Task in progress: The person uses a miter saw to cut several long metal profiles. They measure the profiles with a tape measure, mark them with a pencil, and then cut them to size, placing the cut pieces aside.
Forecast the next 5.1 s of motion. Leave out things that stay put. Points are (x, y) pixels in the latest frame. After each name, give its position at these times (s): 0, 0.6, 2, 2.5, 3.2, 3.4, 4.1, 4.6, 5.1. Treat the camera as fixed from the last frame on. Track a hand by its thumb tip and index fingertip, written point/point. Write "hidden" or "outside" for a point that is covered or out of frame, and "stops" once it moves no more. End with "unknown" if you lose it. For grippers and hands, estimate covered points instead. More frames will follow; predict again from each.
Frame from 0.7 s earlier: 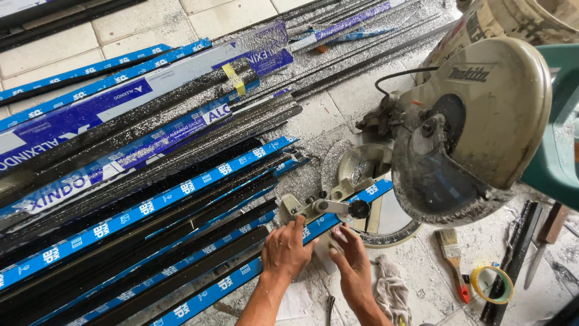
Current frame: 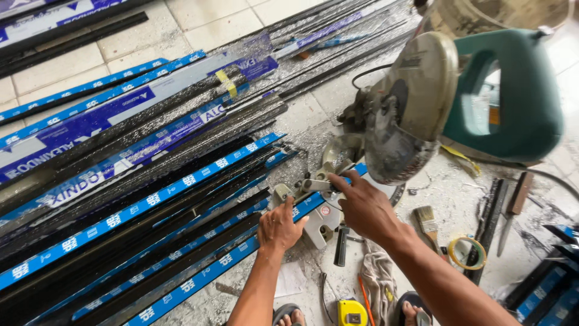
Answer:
teal and beige miter saw: (443, 109) (443, 109) (440, 116) (434, 125) (421, 149) (420, 149) (413, 157) stops
long black metal profile with blue film: (219, 265) (240, 250) (249, 250) (243, 251) (225, 258) stops
right hand: (342, 202)/(329, 177) (345, 185)/(343, 181) (514, 83)/(542, 53) (514, 132)/(544, 45) (445, 214)/(485, 155) (438, 217)/(476, 164) (423, 226)/(463, 180) (424, 227)/(468, 181) (421, 228)/(464, 184)

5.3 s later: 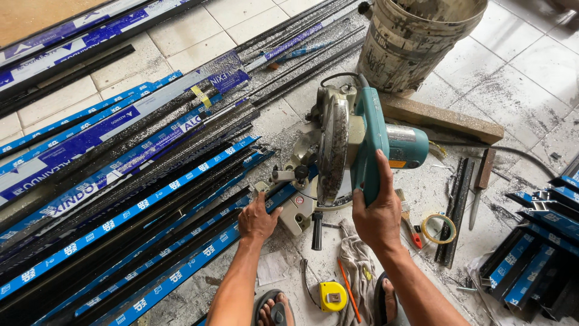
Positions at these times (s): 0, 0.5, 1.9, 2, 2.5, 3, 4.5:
teal and beige miter saw: (356, 138) (354, 142) (348, 154) (349, 155) (364, 112) (369, 92) (369, 92)
right hand: (359, 193)/(382, 149) (356, 197)/(377, 159) (347, 212)/(365, 192) (347, 212)/(365, 191) (378, 120)/(405, 44) (379, 143)/(378, 143) (377, 199)/(370, 191)

